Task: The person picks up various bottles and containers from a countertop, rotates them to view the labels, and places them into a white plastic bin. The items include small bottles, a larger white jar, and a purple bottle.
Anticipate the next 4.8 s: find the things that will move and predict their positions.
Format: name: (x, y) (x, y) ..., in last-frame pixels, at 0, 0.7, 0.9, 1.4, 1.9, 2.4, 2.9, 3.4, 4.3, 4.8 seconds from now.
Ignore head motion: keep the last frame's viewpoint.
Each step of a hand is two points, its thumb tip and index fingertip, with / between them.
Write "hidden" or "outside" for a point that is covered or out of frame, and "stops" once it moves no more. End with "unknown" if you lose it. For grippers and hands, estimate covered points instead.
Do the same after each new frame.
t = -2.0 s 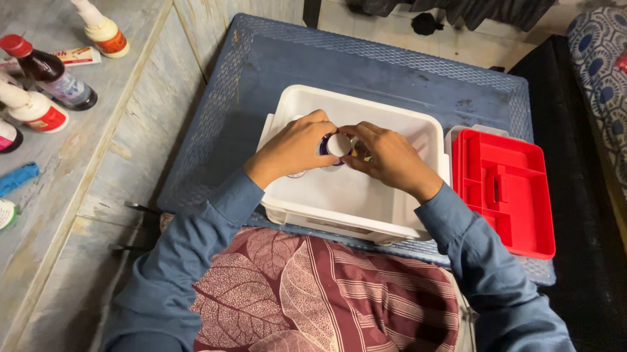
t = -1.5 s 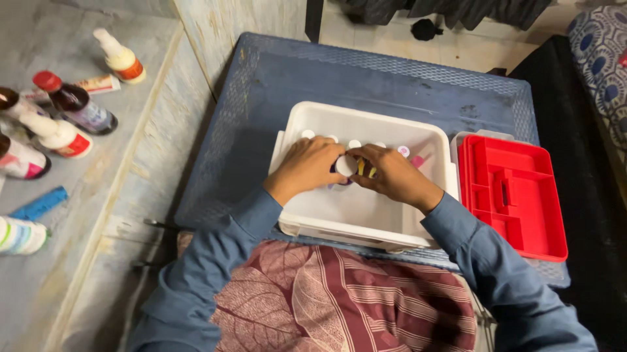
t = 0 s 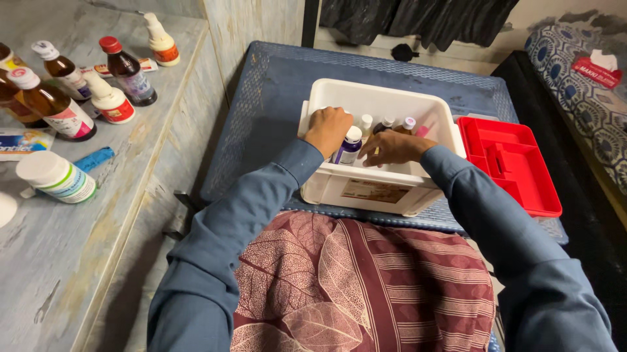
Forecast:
large white collagen jar with magenta label: hidden hidden outside outside outside outside outside outside (28, 73) (371, 100)
left hand: (340, 125)/(340, 125) (333, 139)/(333, 131) (302, 142)/(301, 134) (175, 173)/(173, 150) (82, 157)/(86, 134) outside outside outside outside (353, 74)/(360, 23)
right hand: (367, 165)/(360, 158) (362, 146)/(355, 134) (326, 146)/(326, 127) (185, 175)/(173, 153) (112, 191)/(100, 162) (92, 202)/(74, 178) outside outside (43, 166)/(40, 96) (397, 169)/(382, 117)

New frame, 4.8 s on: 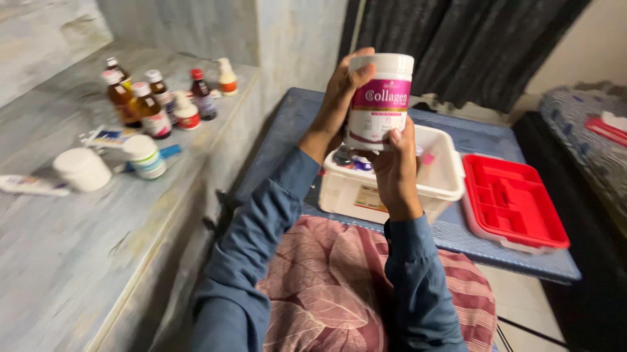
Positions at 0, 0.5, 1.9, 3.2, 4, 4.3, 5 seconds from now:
large white collagen jar with magenta label: (379, 102) (390, 162) (369, 182) (376, 184) (378, 184) (376, 184) (361, 179)
left hand: (367, 70)/(371, 52) (386, 140)/(386, 124) (367, 160)/(365, 143) (371, 157)/(371, 146) (371, 159)/(372, 151) (370, 159)/(373, 155) (371, 155)/(353, 147)
right hand: (397, 132)/(386, 106) (411, 184)/(402, 160) (379, 198)/(385, 176) (401, 196)/(382, 182) (403, 196)/(361, 187) (402, 197)/(360, 188) (395, 195)/(344, 188)

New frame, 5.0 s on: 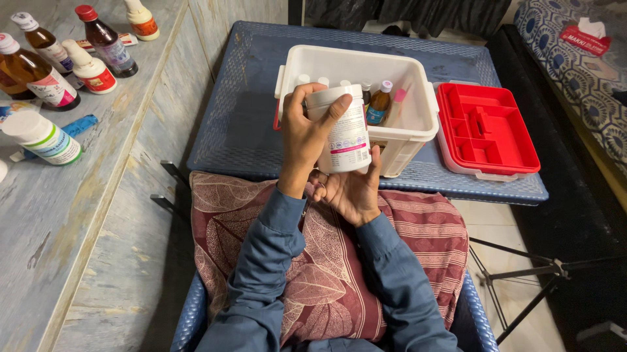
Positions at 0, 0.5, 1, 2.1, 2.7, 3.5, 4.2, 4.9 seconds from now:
large white collagen jar with magenta label: (339, 129) (352, 126) (352, 125) (354, 128) (354, 130) (344, 122) (348, 122) (355, 122)
left hand: (347, 101)/(326, 90) (337, 97)/(336, 91) (351, 107)/(334, 88) (347, 105)/(341, 81) (346, 108)/(341, 85) (329, 97)/(330, 83) (338, 99)/(335, 83) (338, 102)/(335, 81)
right hand: (380, 148)/(319, 143) (384, 148)/(325, 148) (385, 152)/(328, 149) (387, 162)/(338, 151) (369, 176)/(358, 143) (355, 168)/(365, 140) (390, 155)/(331, 152) (392, 158)/(346, 143)

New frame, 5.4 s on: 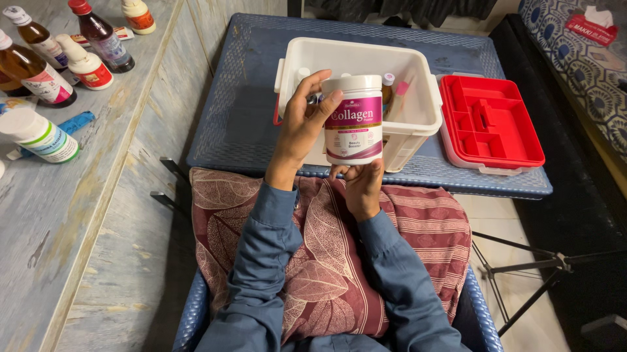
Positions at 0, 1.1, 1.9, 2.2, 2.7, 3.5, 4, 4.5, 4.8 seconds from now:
left hand: (336, 96)/(331, 73) (336, 101)/(320, 65) (340, 102)/(328, 70) (337, 100)/(330, 70) (331, 97)/(333, 71) (321, 99)/(329, 74) (320, 102)/(328, 78) (319, 104)/(327, 82) (317, 104)/(327, 76)
right hand: (382, 162)/(351, 139) (374, 163)/(358, 141) (378, 161)/(340, 142) (368, 165)/(367, 134) (346, 164)/(379, 134) (332, 163)/(386, 134) stops

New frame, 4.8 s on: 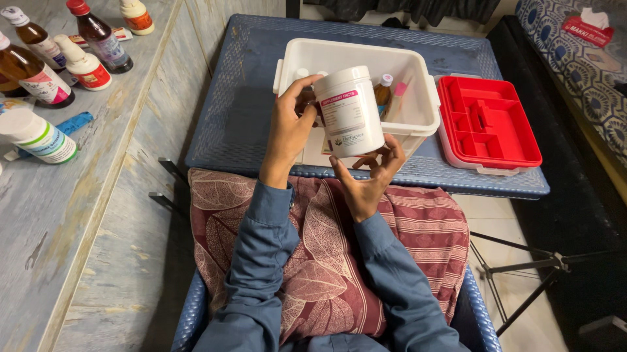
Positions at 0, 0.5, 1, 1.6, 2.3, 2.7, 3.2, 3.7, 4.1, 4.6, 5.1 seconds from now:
large white collagen jar with magenta label: (349, 111) (352, 113) (358, 114) (360, 117) (369, 117) (370, 117) (371, 116) (371, 118) (371, 119) (358, 121) (356, 124)
left hand: (314, 104)/(324, 76) (318, 101)/(323, 74) (334, 100)/(328, 76) (330, 95)/(325, 72) (360, 306)/(372, 281) outside/(392, 330) outside/(369, 335) (355, 351)/(367, 315) (361, 338)/(375, 289) (320, 90)/(325, 85) (330, 92)/(345, 84)
right hand: (332, 159)/(386, 134) (339, 157)/(385, 134) (362, 155)/(379, 134) (390, 154)/(358, 134) (403, 155)/(355, 136) (405, 156)/(357, 136) (405, 155)/(354, 137) (406, 155)/(354, 138) (406, 157)/(354, 141) (396, 150)/(343, 139) (393, 146)/(338, 145)

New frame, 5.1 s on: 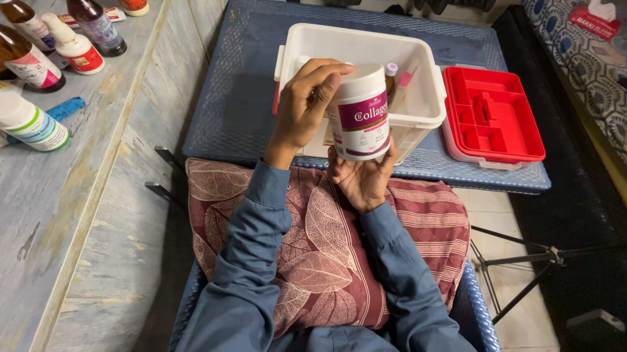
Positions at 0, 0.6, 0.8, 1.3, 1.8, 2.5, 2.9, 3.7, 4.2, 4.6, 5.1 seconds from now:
large white collagen jar with magenta label: (360, 112) (381, 54) (377, 25) (368, 31) (368, 56) (361, 81) (357, 78) (357, 81) (355, 86) (356, 85) (345, 86)
left hand: (335, 78)/(350, 70) (367, 35)/(376, 1) (372, 8)/outside (374, 47)/outside (365, 77)/(373, 28) (324, 72)/(339, 58) (323, 73)/(336, 56) (319, 77)/(331, 61) (322, 81)/(326, 67) (322, 82)/(325, 67) (312, 83)/(307, 71)
right hand: (396, 137)/(339, 135) (419, 96)/(380, 85) (403, 62)/(394, 46) (378, 55)/outside (373, 81)/(372, 14) (371, 99)/(364, 52) (367, 99)/(360, 44) (370, 102)/(356, 54) (367, 106)/(357, 58) (364, 108)/(358, 61) (327, 83)/(329, 48)

